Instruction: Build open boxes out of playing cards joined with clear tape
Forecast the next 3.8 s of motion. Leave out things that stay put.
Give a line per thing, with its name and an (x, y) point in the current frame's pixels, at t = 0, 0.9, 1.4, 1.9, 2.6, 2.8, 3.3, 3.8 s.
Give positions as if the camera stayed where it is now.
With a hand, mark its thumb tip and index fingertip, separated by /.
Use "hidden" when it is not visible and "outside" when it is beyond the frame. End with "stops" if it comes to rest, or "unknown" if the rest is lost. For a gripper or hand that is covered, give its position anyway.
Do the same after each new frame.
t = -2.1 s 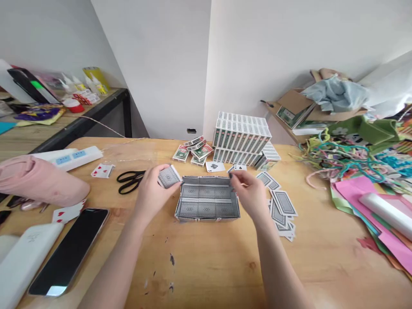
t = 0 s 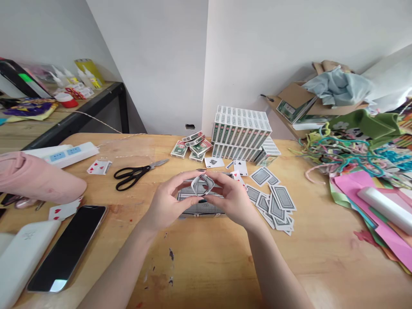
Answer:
small folded playing card piece: (202, 185) (205, 186) (204, 195) (199, 198) (160, 179) (155, 181) stops
left hand: (203, 196)/(201, 173) (200, 188)/(202, 186) (201, 184)/(199, 197) (194, 187)/(198, 198) (163, 172)/(164, 166) (184, 184)/(185, 168) (181, 191)/(185, 173) (180, 187)/(186, 169)
right hand: (204, 196)/(199, 176) (207, 191)/(208, 195) (203, 186)/(211, 197) (203, 188)/(197, 192) (232, 185)/(233, 185) (233, 187)/(231, 191) (224, 183)/(217, 172) (222, 185)/(217, 170)

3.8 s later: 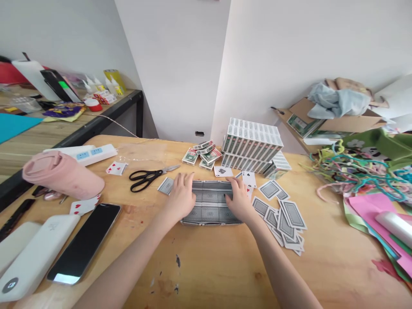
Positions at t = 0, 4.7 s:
left hand: (190, 194)/(196, 177) (204, 217)/(207, 210)

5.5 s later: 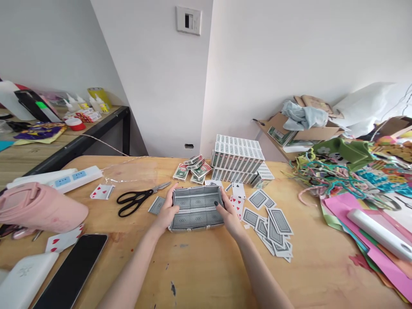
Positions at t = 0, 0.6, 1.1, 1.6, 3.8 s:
black smartphone: (74, 273) (74, 273) (74, 273) (74, 273) (87, 281)
left hand: (178, 209)/(177, 184) (178, 206)/(178, 185) (176, 197)/(175, 184) (183, 235)/(182, 195) (106, 272)/(83, 255)
right hand: (217, 203)/(220, 187) (220, 209)/(221, 189) (223, 204)/(223, 191) (225, 206)/(223, 192) (195, 230)/(198, 235)

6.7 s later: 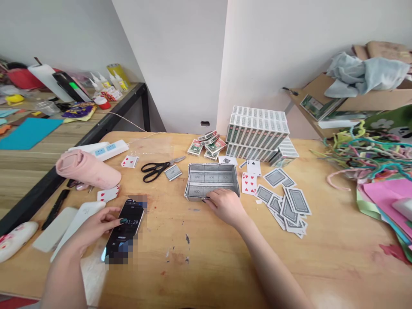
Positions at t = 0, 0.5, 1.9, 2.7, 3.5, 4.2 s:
left hand: (127, 217)/(123, 212) (130, 211)/(125, 208) (120, 241)/(117, 218) (124, 232)/(121, 215) (129, 211)/(126, 203) (126, 206)/(126, 200)
right hand: (208, 199)/(211, 202) (207, 199)/(211, 202) (208, 200)/(211, 202) (211, 198)/(209, 201) (216, 200)/(213, 204) (204, 198)/(203, 201)

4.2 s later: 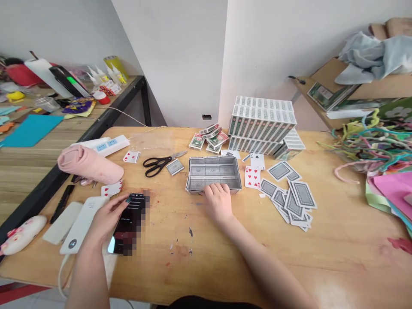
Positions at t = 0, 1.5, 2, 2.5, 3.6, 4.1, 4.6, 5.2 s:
left hand: (129, 200)/(129, 195) (134, 215)/(130, 202) (133, 219)/(128, 205) (134, 219)/(126, 206) (120, 214)/(123, 206) (122, 211)/(123, 204) (122, 210)/(123, 205) (135, 216)/(127, 202)

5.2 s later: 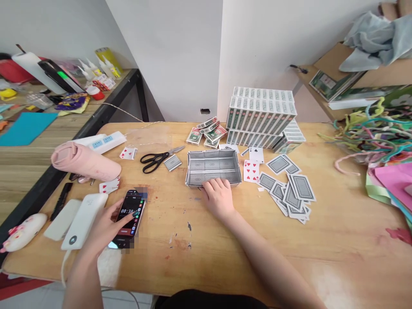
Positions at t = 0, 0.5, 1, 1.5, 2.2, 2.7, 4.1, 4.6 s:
left hand: (133, 212)/(126, 199) (135, 206)/(129, 194) (132, 206)/(127, 196) (159, 194)/(163, 184) (211, 185)/(207, 189) (209, 182)/(209, 186) (143, 206)/(130, 202) (142, 207)/(128, 200)
right hand: (204, 187)/(205, 190) (203, 187)/(204, 190) (203, 187)/(204, 189) (203, 186)/(204, 189) (225, 183)/(224, 191) (230, 183)/(228, 189) (225, 183)/(225, 188) (225, 183)/(226, 189)

